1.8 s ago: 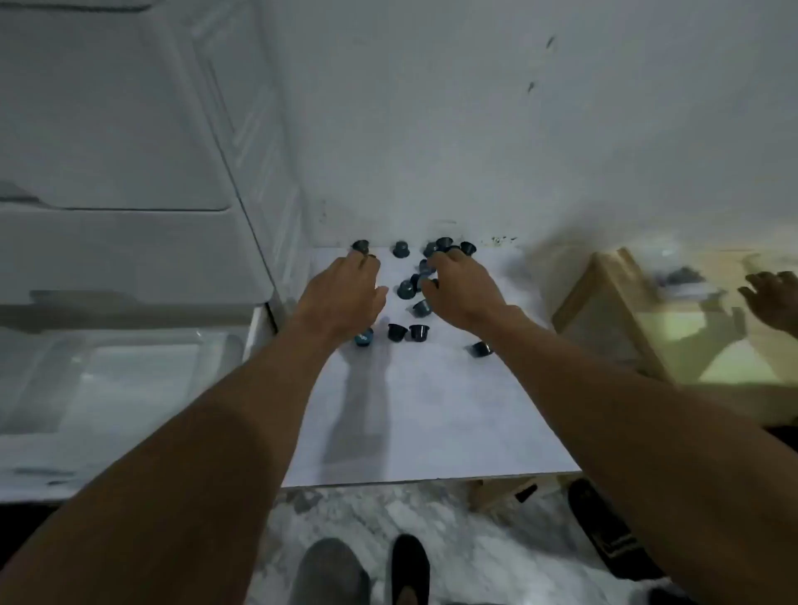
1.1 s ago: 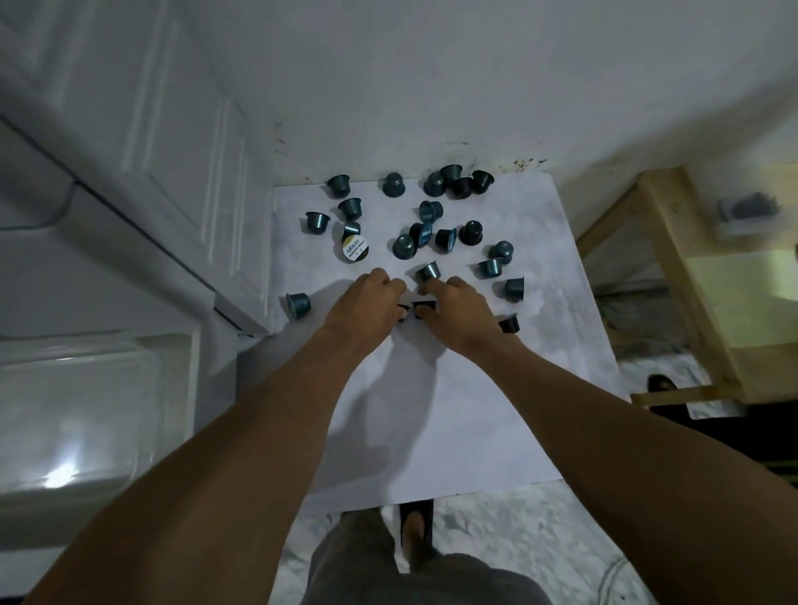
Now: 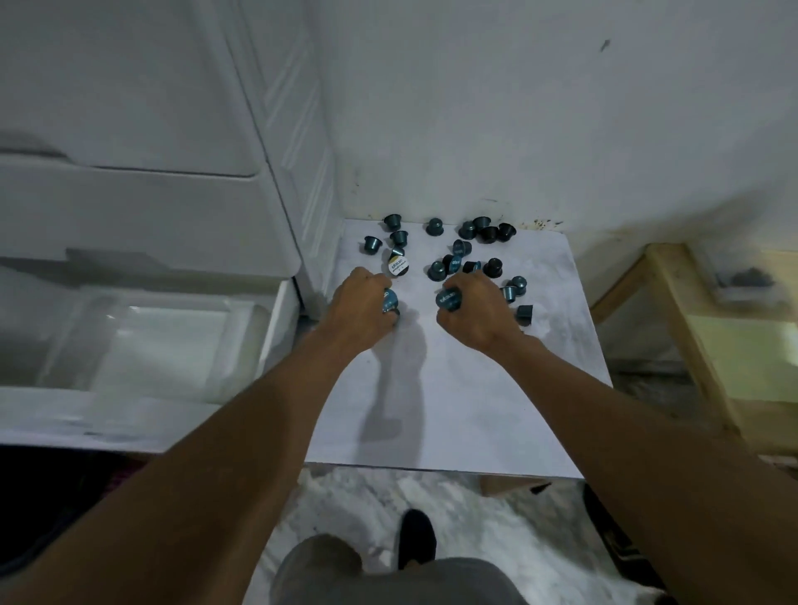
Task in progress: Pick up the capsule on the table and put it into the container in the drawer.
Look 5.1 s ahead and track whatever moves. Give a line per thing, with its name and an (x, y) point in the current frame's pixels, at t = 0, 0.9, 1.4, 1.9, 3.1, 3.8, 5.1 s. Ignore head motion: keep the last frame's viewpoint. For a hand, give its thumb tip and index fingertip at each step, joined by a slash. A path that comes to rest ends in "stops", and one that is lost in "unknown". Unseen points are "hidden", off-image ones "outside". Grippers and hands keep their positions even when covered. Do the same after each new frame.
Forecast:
teal coffee capsule: (389, 301) (100, 344) (74, 328) (83, 340) (74, 384) stops
teal coffee capsule: (449, 298) (185, 326) (144, 315) (125, 347) (105, 384) stops
left hand: (390, 313)/(386, 294) (119, 356)/(118, 328) (86, 337)/(86, 309) (81, 348)/(107, 321) (72, 372)/(84, 368) (57, 326)/(74, 310) (351, 429)/(358, 389)
right hand: (445, 313)/(446, 295) (187, 338)/(189, 307) (157, 326)/(147, 310) (121, 361)/(134, 335) (120, 380)/(118, 376) (107, 332)/(131, 320) (420, 458)/(462, 431)

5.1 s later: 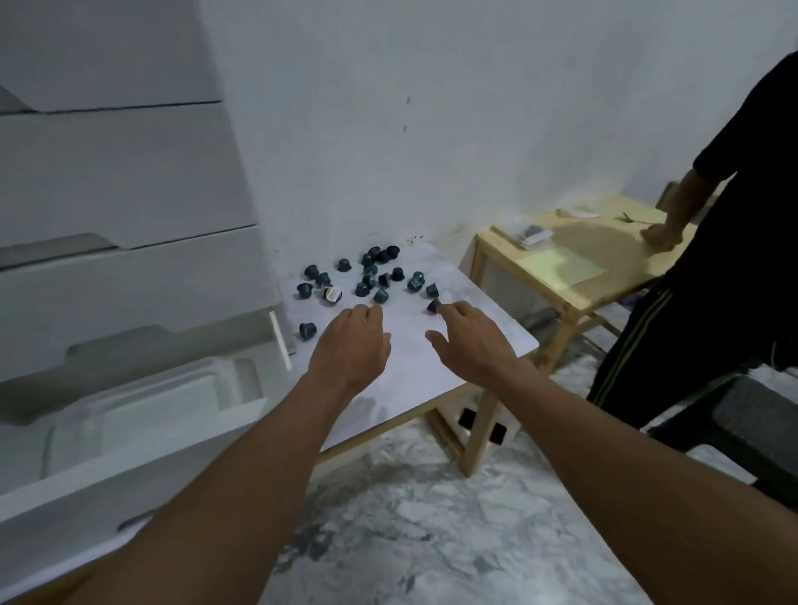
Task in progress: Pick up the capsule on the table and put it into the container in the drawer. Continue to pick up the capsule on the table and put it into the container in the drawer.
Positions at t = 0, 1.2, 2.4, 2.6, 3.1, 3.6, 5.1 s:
teal coffee capsule: (307, 331) hidden (340, 302) (340, 291) (329, 293) (187, 353) (155, 447)
teal coffee capsule: hidden (341, 317) (369, 293) (375, 286) (372, 279) (248, 329) (159, 415)
left hand: (387, 330)/(377, 314) (313, 321)/(312, 311) (350, 310)/(338, 296) (353, 301)/(341, 282) (346, 298)/(332, 282) (213, 359)/(196, 341) (145, 445)/(153, 433)
right hand: (429, 329)/(441, 312) (342, 320)/(338, 315) (368, 305)/(363, 293) (374, 298)/(369, 285) (365, 299)/(357, 279) (248, 350)/(240, 327) (190, 421)/(182, 422)

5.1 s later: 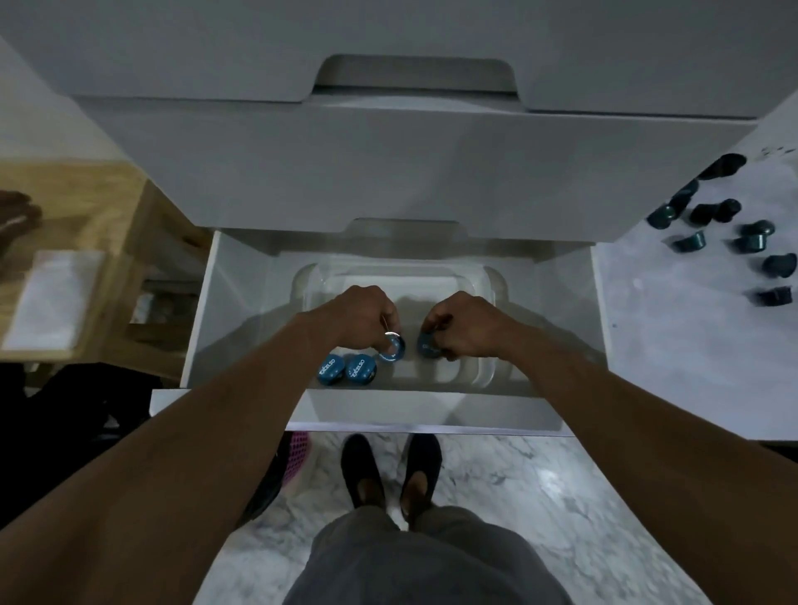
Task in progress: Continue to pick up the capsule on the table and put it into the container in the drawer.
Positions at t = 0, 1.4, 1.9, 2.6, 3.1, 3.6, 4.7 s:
teal coffee capsule: (391, 347) (394, 367) stops
teal coffee capsule: (429, 344) (418, 364) stops
dark coffee capsule with teal lid: (776, 296) (776, 296) (776, 296) (776, 296) (776, 296) (780, 292) outside
teal coffee capsule: (779, 264) (779, 264) (779, 264) (779, 264) (779, 264) (780, 263) outside
left hand: (391, 351)/(396, 336) (393, 303)/(390, 273) (563, 365)/(573, 328) outside outside outside/(786, 276) outside
right hand: (437, 341)/(425, 335) (465, 301)/(480, 264) (742, 413)/(778, 355) outside outside outside/(785, 253) outside

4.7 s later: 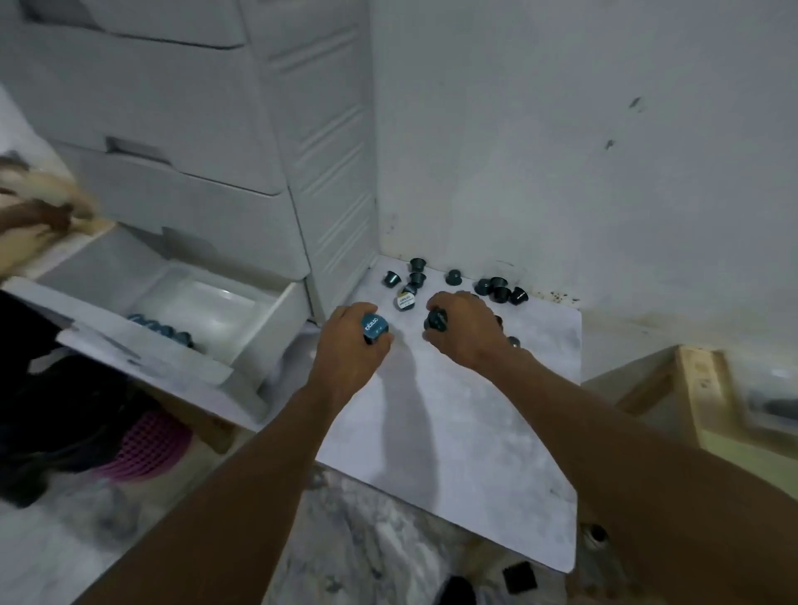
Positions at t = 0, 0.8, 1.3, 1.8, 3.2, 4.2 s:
dark coffee capsule with teal lid: (374, 327) (87, 313) (130, 268) (178, 293) (200, 335) (194, 343)
teal coffee capsule: (436, 321) (164, 291) (190, 272) (210, 307) (210, 343) (211, 347)
left hand: (389, 330)/(373, 305) (115, 320)/(92, 295) (138, 274)/(140, 258) (172, 305)/(189, 290) (195, 326)/(212, 328) (171, 280)/(183, 269)
right hand: (424, 332)/(430, 308) (137, 312)/(163, 278) (179, 287)/(185, 269) (197, 308)/(211, 295) (212, 332)/(214, 328) (201, 288)/(219, 289)

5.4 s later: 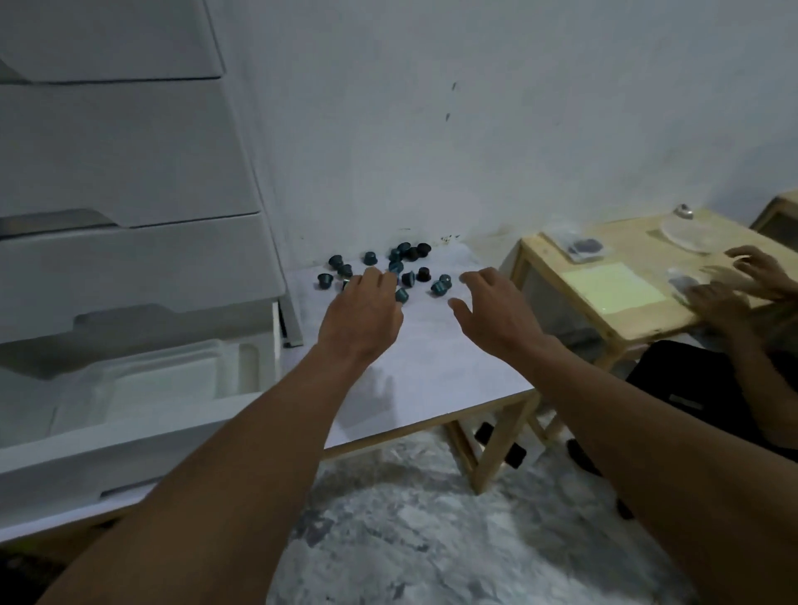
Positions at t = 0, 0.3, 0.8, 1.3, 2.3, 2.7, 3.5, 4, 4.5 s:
teal coffee capsule with white lid: (401, 296) hidden hidden hidden (409, 264) (378, 283) (96, 382) (78, 370) (82, 394)
teal coffee capsule: (439, 288) (439, 288) (439, 288) (434, 289) (439, 258) (415, 264) (188, 346) (142, 347) (139, 378)
left hand: (393, 301)/(388, 282) (424, 290)/(418, 274) (414, 273)/(408, 267) (406, 284)/(403, 280) (415, 266)/(406, 249) (394, 287)/(368, 269) (125, 383)/(91, 363) (97, 372)/(78, 350) (93, 399)/(98, 381)
right hand: (454, 298)/(463, 279) (470, 286)/(473, 268) (437, 271)/(440, 267) (434, 282)/(432, 281) (443, 264)/(435, 253) (416, 280)/(406, 263) (182, 368)/(168, 334) (143, 356)/(133, 348) (135, 385)/(131, 368)

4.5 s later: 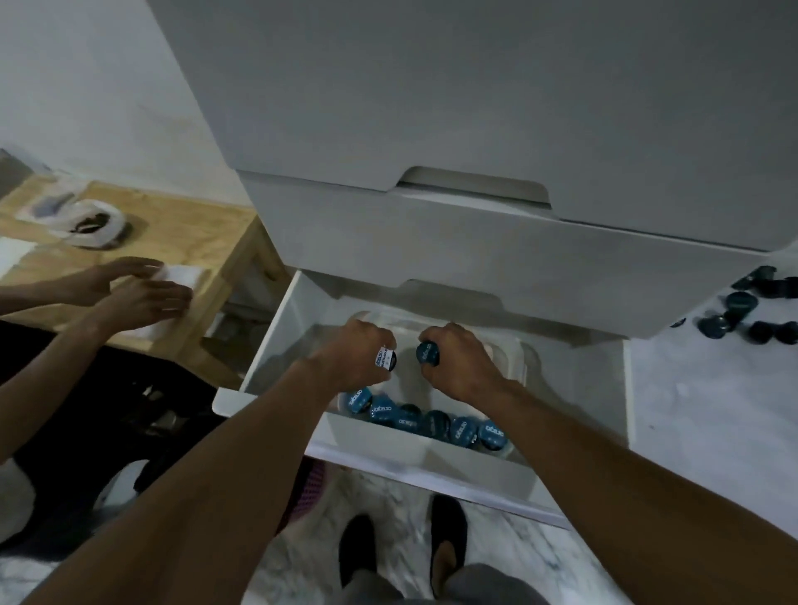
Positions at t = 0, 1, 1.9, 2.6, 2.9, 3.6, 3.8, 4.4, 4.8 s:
teal coffee capsule with white lid: (385, 359) (369, 374) (363, 385) hidden hidden hidden hidden hidden hidden
teal coffee capsule: (428, 353) (406, 374) (390, 389) hidden hidden hidden hidden hidden hidden
left hand: (395, 372)/(396, 345) (365, 358)/(380, 356) (361, 363)/(381, 344) (391, 357)/(387, 328) (475, 447)/(474, 416) outside outside outside outside
right hand: (426, 364)/(421, 337) (409, 374)/(408, 354) (397, 382)/(398, 359) (472, 372)/(487, 340) (611, 504)/(637, 460) outside outside outside outside

